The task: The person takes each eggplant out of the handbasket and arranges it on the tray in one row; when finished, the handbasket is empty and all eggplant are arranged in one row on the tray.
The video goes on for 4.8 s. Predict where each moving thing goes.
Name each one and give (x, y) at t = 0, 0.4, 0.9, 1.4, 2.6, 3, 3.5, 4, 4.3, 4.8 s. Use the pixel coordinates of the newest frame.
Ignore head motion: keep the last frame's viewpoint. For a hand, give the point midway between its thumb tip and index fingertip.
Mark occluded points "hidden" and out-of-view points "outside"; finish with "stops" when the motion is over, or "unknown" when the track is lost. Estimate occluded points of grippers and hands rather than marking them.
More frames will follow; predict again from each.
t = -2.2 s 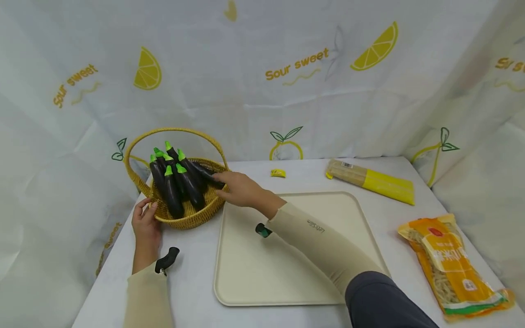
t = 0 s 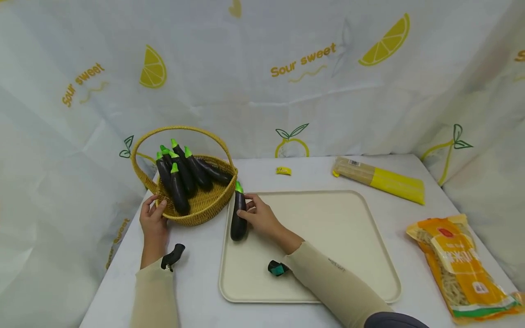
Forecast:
eggplant with green stem: (239, 214) (239, 220) (238, 222) (239, 226) stops
eggplant with green stem: (178, 190) (178, 190) (178, 190) (178, 190) (178, 189) (178, 187) (188, 181) (222, 185) (243, 190) (258, 212)
right hand: (246, 205) (245, 207) (247, 205) (227, 185) (183, 180) (183, 179) (196, 173) (229, 176) (250, 182) (264, 199)

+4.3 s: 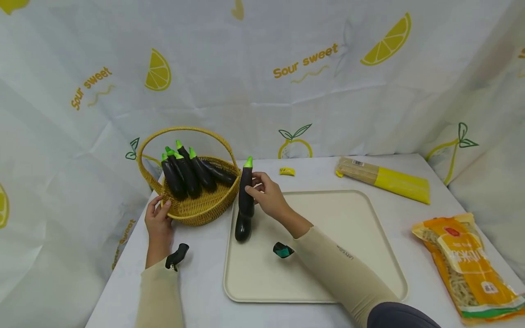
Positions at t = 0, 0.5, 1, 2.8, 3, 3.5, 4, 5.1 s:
eggplant with green stem: (246, 190) (261, 211) (260, 217) (257, 227) stops
eggplant with green stem: (203, 171) (203, 171) (203, 171) (201, 167) (199, 167) (197, 166) (204, 166) (264, 197)
right hand: (253, 182) (268, 199) (267, 203) (207, 166) (207, 167) (207, 167) (213, 163) (275, 195)

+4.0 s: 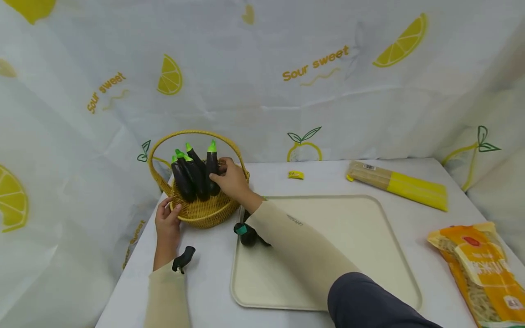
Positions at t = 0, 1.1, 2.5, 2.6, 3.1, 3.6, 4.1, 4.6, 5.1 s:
eggplant with green stem: (212, 169) (273, 201) (279, 224) (280, 225) (279, 234) stops
eggplant with dark stem: (229, 177) (229, 177) (229, 177) (229, 177) (229, 177) (217, 170) (215, 169) (215, 169) (214, 164)
right hand: (222, 166) (283, 198) (288, 213) (289, 210) (245, 183) (221, 169) (227, 170) (227, 171) (221, 167)

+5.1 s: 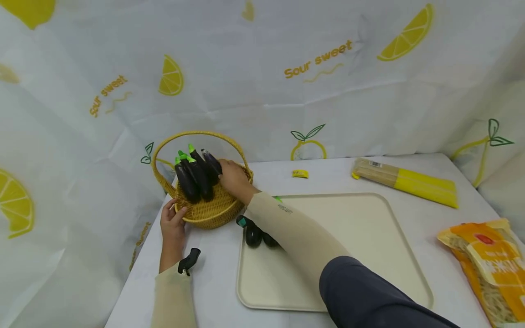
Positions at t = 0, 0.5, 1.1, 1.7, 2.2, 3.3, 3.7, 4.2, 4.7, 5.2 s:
eggplant with green stem: (277, 199) (277, 199) (277, 199) (277, 199) (298, 237) (301, 227) (295, 210) stops
eggplant with dark stem: (216, 166) (219, 181) (272, 195) (273, 219) (282, 227) (284, 220) stops
right hand: (224, 168) (224, 176) (281, 193) (293, 207) (280, 211) (286, 230) (269, 203) (214, 172) (208, 172) (208, 172)

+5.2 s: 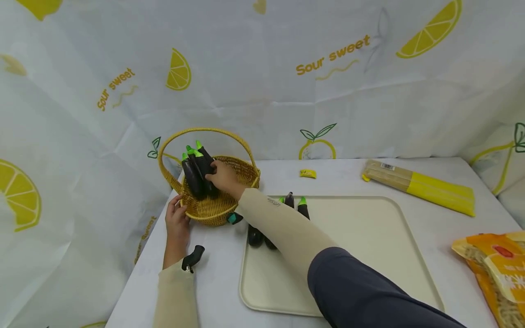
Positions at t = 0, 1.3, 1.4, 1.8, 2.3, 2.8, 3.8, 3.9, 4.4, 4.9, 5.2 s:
eggplant with green stem: (206, 175) (324, 212) (328, 215) (330, 227) (325, 231) (318, 227) stops
eggplant with green stem: (207, 157) (207, 157) (207, 157) (207, 157) (207, 157) (207, 157) (207, 165) (208, 164) (209, 164) (212, 164) (213, 166)
right hand: (214, 170) (332, 203) (338, 207) (338, 214) (333, 216) (324, 207) (215, 173) (214, 174) (220, 177) stops

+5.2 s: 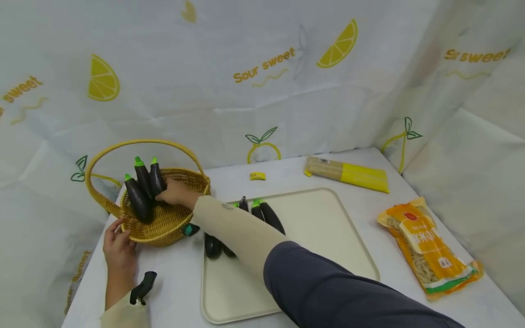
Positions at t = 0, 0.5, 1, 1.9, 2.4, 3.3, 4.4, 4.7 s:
eggplant with green stem: (157, 179) (182, 178) (223, 195) (286, 215) (288, 219) (283, 210) stops
eggplant with green stem: (144, 180) (144, 180) (144, 180) (144, 180) (144, 180) (174, 210) (165, 196) (197, 201)
right hand: (165, 190) (189, 184) (233, 202) (296, 220) (295, 215) (174, 193) (177, 192) (214, 196)

